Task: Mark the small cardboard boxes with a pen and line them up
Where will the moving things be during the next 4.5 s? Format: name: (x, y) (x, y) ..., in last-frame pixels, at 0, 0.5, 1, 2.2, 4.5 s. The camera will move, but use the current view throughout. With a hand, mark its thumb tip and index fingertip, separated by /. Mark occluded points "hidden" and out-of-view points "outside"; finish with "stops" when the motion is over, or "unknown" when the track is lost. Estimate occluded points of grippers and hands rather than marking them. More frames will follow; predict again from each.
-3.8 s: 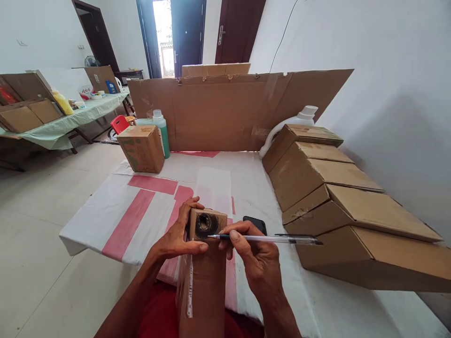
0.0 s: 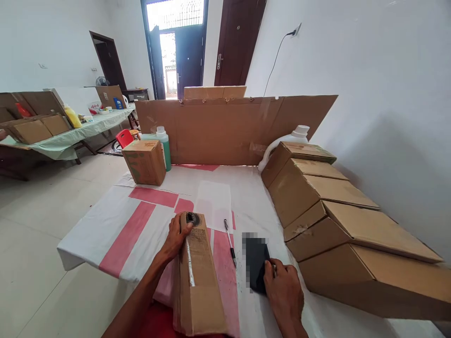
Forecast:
narrow cardboard box with white label: (198, 274) (177, 277) (146, 190) (139, 172) (139, 172)
flat cardboard box with printed text: (373, 284) (373, 284) (373, 284) (373, 284) (189, 211)
left hand: (189, 222)/(186, 213) (155, 257)/(175, 246) (147, 197)/(136, 185) (229, 246)/(212, 216) (178, 218)/(180, 203)
right hand: (268, 261)/(265, 260) (189, 290)/(189, 259) (164, 201)/(162, 190) outside (195, 245)/(209, 222)

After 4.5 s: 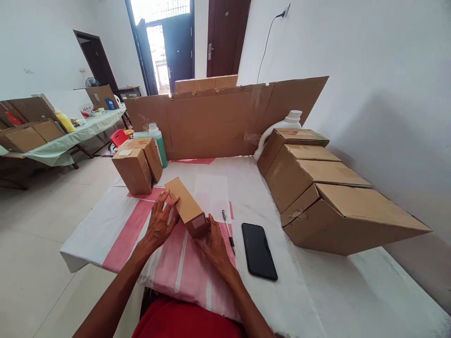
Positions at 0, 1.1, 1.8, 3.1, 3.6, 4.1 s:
ballpoint pen: (228, 231) hidden (225, 220) (223, 216) (217, 223) (217, 223)
flat cardboard box with printed text: (186, 206) (206, 256) (204, 284) (205, 282) stops
left hand: (175, 213)/(177, 198) (181, 230)/(176, 214) (190, 266)/(180, 228) (193, 266)/(181, 227) (193, 272)/(181, 229) (192, 272)/(180, 230)
right hand: (194, 237)/(207, 214) (222, 216)/(212, 216) (229, 232)/(236, 239) (225, 221)/(226, 227) unknown

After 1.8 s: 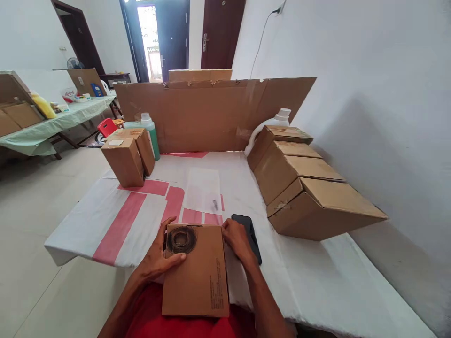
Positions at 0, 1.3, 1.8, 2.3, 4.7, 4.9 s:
black smartphone: (247, 236) (247, 236) (247, 236) (247, 236) (188, 271) (195, 262)
right hand: (220, 221)/(227, 227) (216, 211)/(218, 216) unknown

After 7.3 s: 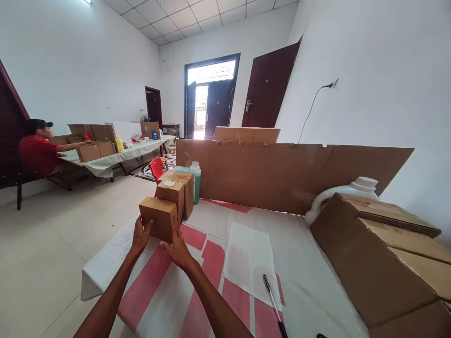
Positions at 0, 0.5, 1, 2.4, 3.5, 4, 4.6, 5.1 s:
taped cardboard box with torn corner: (405, 300) (405, 300) hidden (220, 258) (248, 270) (247, 271) (206, 312) outside
right hand: (162, 243)/(169, 225) outside unknown

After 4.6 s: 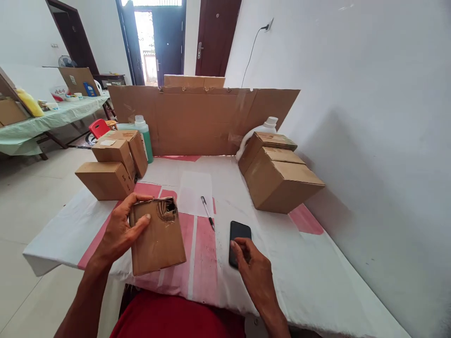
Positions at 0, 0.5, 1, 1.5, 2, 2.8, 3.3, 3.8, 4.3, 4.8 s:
ballpoint pen: (207, 212) (207, 212) (207, 211) (212, 215) (204, 219) (210, 225) (209, 220) stops
black smartphone: (240, 240) (240, 240) (240, 240) (240, 240) (240, 240) (240, 240) (239, 242) (222, 246) (179, 256) (185, 256)
taped cardboard box with torn corner: (156, 235) (163, 247) (164, 244) (165, 241) (165, 241) (164, 246) (165, 249) (166, 247) (151, 264) (155, 258)
left hand: (152, 214)/(153, 203) (167, 216)/(157, 211) (159, 204)/(166, 204) (150, 205)/(161, 200) (149, 207)/(161, 203) (151, 207)/(160, 203) (150, 211)/(160, 206) stops
right hand: (230, 239)/(229, 246) (181, 217)/(173, 210) (207, 215)/(215, 220) (179, 213)/(178, 213) (172, 220)/(170, 226) (215, 230)/(220, 236) (233, 236)/(240, 241) unknown

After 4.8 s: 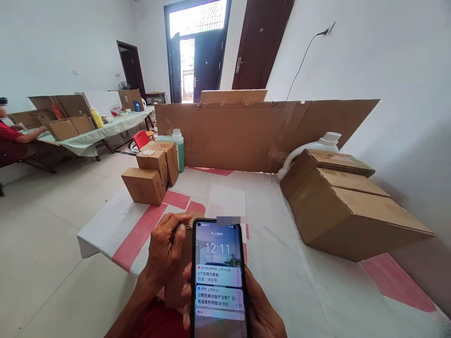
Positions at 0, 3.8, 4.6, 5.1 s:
black smartphone: (218, 282) (297, 280) stops
taped cardboard box with torn corner: (181, 272) (130, 200) stops
plain cardboard box with corner hole: (363, 223) (357, 223) (182, 204) (202, 212)
left hand: (182, 224)/(194, 220) (326, 215)/(303, 205) (159, 214)/(169, 206) (187, 217)/(192, 205)

